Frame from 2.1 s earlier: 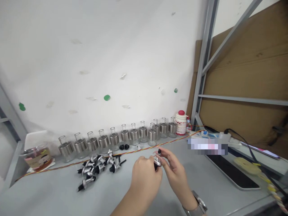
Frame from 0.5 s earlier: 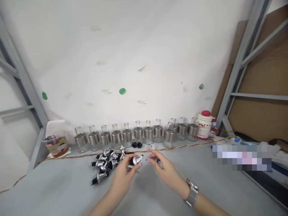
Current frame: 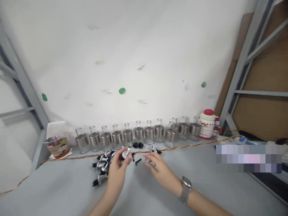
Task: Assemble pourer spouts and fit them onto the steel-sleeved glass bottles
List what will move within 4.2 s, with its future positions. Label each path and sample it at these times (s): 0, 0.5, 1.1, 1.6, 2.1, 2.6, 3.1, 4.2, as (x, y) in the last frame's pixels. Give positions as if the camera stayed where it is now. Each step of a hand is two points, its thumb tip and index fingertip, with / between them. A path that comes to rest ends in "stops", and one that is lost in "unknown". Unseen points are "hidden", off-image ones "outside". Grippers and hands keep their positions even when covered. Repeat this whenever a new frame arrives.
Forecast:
silver pourer spout with black stopper: (126, 154) (124, 155) (136, 163) (145, 179) (141, 180) (141, 174) (141, 172) (141, 175)
small black plastic lever: (138, 161) (144, 167) (156, 170) (148, 169) (148, 172) (146, 171) (147, 171) (147, 175)
left hand: (130, 155)/(128, 148) (124, 150)/(129, 152) (137, 157)/(138, 161) (146, 165)/(150, 178) (148, 176)/(148, 183) (140, 164)/(145, 172) (148, 174)/(146, 175) (144, 170)/(144, 181)
right hand: (147, 163)/(142, 155) (144, 162)/(140, 162) (152, 161)/(151, 164) (151, 164)/(149, 162) (149, 165)/(148, 167) (150, 166)/(153, 171) (155, 171)/(151, 172) (153, 171)/(150, 176)

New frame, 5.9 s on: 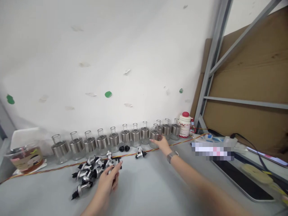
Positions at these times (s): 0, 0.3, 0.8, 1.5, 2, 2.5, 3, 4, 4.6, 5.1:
silver pourer spout with black stopper: (115, 169) (115, 168) (112, 173) (104, 172) (105, 173) (104, 170) (104, 172) (116, 176) (115, 174) (114, 173)
silver pourer spout without stopper: (139, 150) (139, 150) (139, 150) (139, 150) (139, 150) (139, 150) (139, 150) (140, 151) (141, 150) (145, 147)
steel-sleeved glass bottle: hidden (156, 135) (157, 133) (159, 129) (157, 134) (155, 136) (153, 134) (150, 134) stops
left hand: (121, 162)/(118, 173) (120, 161)/(118, 173) (120, 162)/(117, 174) (111, 157)/(111, 167) (113, 158)/(113, 168) (112, 157)/(113, 169) (112, 157)/(114, 168) (123, 175)/(124, 171) (116, 167)/(113, 169) (105, 165)/(108, 160)

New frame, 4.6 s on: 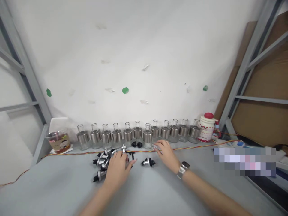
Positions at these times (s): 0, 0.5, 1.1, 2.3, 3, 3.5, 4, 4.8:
silver pourer spout without stopper: (156, 147) (161, 145) (162, 160) (162, 151) (159, 157) (163, 157) (160, 158) (157, 164)
left hand: (130, 160)/(127, 161) (120, 156)/(123, 152) (129, 153)/(130, 152) (130, 157)/(131, 156) (129, 157)/(131, 155) (129, 157)/(132, 155) (129, 150)/(132, 149) (146, 166)/(145, 156)
right hand: (156, 149)/(153, 146) (158, 145)/(156, 145) (161, 153)/(158, 155) (160, 152)/(159, 149) (156, 162)/(156, 153) (158, 160)/(158, 155) (156, 159)/(154, 155) (152, 171)/(150, 160)

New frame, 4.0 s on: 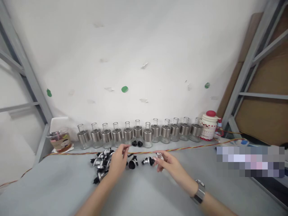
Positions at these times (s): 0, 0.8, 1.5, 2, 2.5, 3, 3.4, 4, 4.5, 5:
silver pourer spout without stopper: (160, 157) (156, 163) (153, 171) (154, 164) (156, 161) (156, 160) (156, 161) (156, 161) stops
left hand: (129, 150)/(132, 148) (146, 165)/(145, 155) (147, 172)/(147, 161) (133, 152)/(133, 152) (131, 157)/(130, 155) (130, 157)/(130, 156) (129, 157)/(130, 155) (127, 155)/(128, 157) (131, 157)/(130, 156) (129, 153)/(131, 155)
right hand: (156, 158)/(154, 154) (152, 170)/(150, 159) (151, 179)/(148, 175) (151, 170)/(148, 168) (153, 164)/(151, 164) (153, 163)/(152, 164) (153, 164)/(152, 164) (153, 165)/(152, 165) (152, 166)/(151, 165) (152, 168)/(151, 165)

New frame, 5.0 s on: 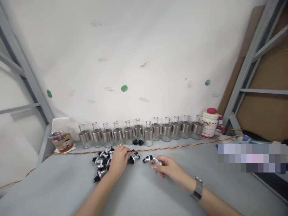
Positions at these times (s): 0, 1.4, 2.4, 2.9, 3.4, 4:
silver pourer spout without stopper: (157, 161) (151, 165) (146, 160) (152, 166) (153, 167) (154, 169)
small black plastic lever: (130, 152) hidden (152, 158) (151, 159) (152, 159) (153, 161)
left hand: (130, 152)/(132, 153) (155, 164)/(155, 166) (145, 155)/(148, 153) (152, 161)/(154, 155) (147, 157)/(154, 156) (150, 160)/(155, 157)
right hand: (153, 166)/(152, 164) (155, 163)/(152, 161) (157, 160)/(154, 159) (156, 160)/(157, 168) (157, 161)/(160, 166) (157, 164)/(158, 168)

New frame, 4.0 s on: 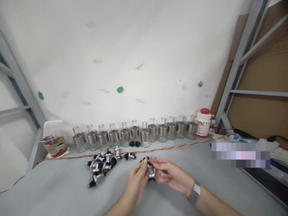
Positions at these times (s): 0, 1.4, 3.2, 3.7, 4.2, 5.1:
silver pourer spout without stopper: (150, 170) (150, 172) (151, 178) (138, 172) (139, 163) (148, 168)
left hand: (146, 161)/(152, 158) (146, 160)/(153, 160) (144, 160)/(155, 161) (134, 154)/(141, 158) (145, 159)/(144, 157) (152, 166)/(151, 161)
right hand: (153, 165)/(155, 169) (153, 164)/(156, 169) (151, 164)/(154, 171) (153, 159)/(151, 165) (154, 158)/(154, 165) (153, 162)/(154, 168)

